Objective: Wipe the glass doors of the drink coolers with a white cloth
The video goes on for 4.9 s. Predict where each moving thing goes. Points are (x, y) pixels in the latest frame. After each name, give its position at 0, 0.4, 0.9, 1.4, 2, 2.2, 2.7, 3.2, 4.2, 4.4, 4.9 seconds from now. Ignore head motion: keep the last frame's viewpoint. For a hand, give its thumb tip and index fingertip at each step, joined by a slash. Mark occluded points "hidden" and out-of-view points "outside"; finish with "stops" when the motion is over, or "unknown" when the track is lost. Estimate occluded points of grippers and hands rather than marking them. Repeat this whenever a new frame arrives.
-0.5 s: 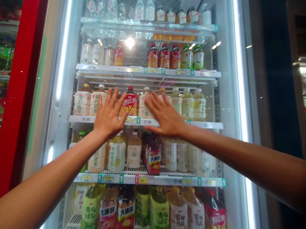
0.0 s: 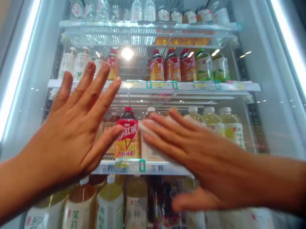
white cloth: (154, 132) outside outside outside outside outside outside outside outside outside (114, 4)
left hand: (121, 129)/(121, 79) (156, 43)/outside (161, 3)/outside outside outside outside outside outside outside outside (88, 3)/outside
right hand: (175, 186)/(147, 117) (200, 35)/outside (202, 8)/outside outside outside outside outside outside outside (160, 7)/outside (110, 21)/outside

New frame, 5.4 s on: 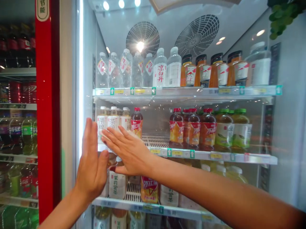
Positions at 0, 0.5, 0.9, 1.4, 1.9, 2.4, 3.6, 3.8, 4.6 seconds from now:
white cloth: (110, 141) (122, 137) (161, 147) (174, 142) (194, 119) (219, 114) (124, 129) (137, 170) (180, 151)
left hand: (107, 148)/(99, 123) (135, 143)/(132, 124) (163, 158)/(178, 140) (178, 146)/(196, 129) (209, 135)/(224, 115) (233, 134)/(243, 110) (130, 138)/(129, 118) (144, 171)/(150, 149) (192, 169)/(199, 146)
right hand: (109, 169)/(102, 138) (190, 150)/(203, 126) (212, 151)/(221, 125) (213, 151)/(224, 126) (254, 144)/(279, 121) (257, 143)/(282, 121) (174, 170)/(183, 143) (173, 169)/(182, 143) (208, 170)/(216, 145)

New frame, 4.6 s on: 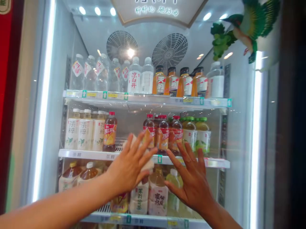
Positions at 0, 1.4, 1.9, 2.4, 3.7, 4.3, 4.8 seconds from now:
white cloth: (142, 156) (215, 138) (141, 132) (98, 162) (208, 220) (160, 111) (122, 132)
left hand: (150, 174)/(157, 151) (228, 160)/(240, 143) (154, 152)/(161, 133) (107, 161)/(104, 143) (137, 218)/(144, 194) (99, 148)/(98, 130) (94, 157)/(95, 140)
right hand: (163, 175)/(168, 151) (236, 169)/(260, 155) (178, 164)/(195, 147) (152, 166)/(163, 148) (205, 202)/(211, 175) (139, 140)/(145, 108) (117, 158)/(116, 122)

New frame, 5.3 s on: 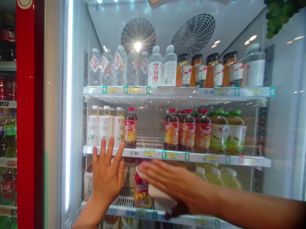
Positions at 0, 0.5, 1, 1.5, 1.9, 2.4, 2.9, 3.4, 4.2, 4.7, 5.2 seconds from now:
white cloth: (159, 191) (239, 166) (298, 76) (184, 73) (136, 90) (115, 129) (118, 63) (167, 119) (211, 154) (180, 178) (187, 197)
left hand: (120, 160)/(124, 143) (188, 151)/(199, 128) (176, 130)/(186, 107) (128, 121)/(130, 97) (109, 127)/(108, 106) (98, 127)/(95, 103) (101, 147)/(103, 121) (144, 144)/(153, 121) (166, 162)/(172, 140) (151, 175)/(153, 158) (144, 194)/(150, 181)
right hand: (162, 197)/(146, 159) (234, 176)/(226, 139) (248, 109)/(272, 71) (170, 108)/(169, 70) (133, 112)/(123, 73) (111, 130)/(95, 102) (103, 98)/(94, 64) (173, 148)/(156, 112) (201, 171)/(221, 137) (174, 187)/(193, 157) (177, 208)/(190, 180)

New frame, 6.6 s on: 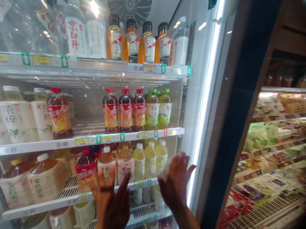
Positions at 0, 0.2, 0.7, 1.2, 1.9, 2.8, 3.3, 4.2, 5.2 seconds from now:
white cloth: (170, 173) (186, 173) (193, 165) (201, 183) (168, 168) (61, 187) (44, 161) (101, 162) (182, 151)
left hand: (123, 187)/(128, 174) (143, 183)/(153, 170) (172, 177)/(179, 163) (176, 181)/(182, 167) (157, 183)/(161, 169) (40, 190)/(29, 175) (12, 194)/outside (73, 178)/(66, 160) (149, 160)/(152, 144)
right hand: (158, 179)/(177, 162) (168, 176)/(187, 161) (181, 174)/(196, 156) (186, 189)/(195, 165) (167, 176)/(167, 159) (81, 174)/(55, 172) (42, 178)/(8, 166) (103, 170)/(86, 161) (179, 153)/(181, 135)

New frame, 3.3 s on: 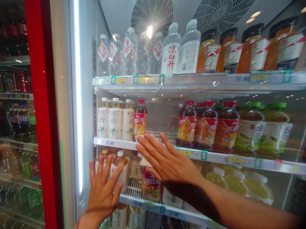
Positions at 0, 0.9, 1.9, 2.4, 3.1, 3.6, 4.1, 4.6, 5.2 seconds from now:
white cloth: (149, 160) (202, 180) outside outside outside outside outside (202, 222) (222, 171)
left hand: (120, 179)/(122, 165) (179, 188)/(188, 170) (283, 205)/outside (279, 205)/outside (275, 203)/(305, 186) (228, 217)/(249, 205) (178, 213)/(186, 204) (179, 220)/(187, 208) (145, 169)/(144, 153)
right hand: (144, 175)/(133, 157) (202, 190)/(187, 173) outside outside outside/(301, 209) outside (232, 228)/(271, 216) (200, 223)/(226, 208) (190, 173)/(222, 154)

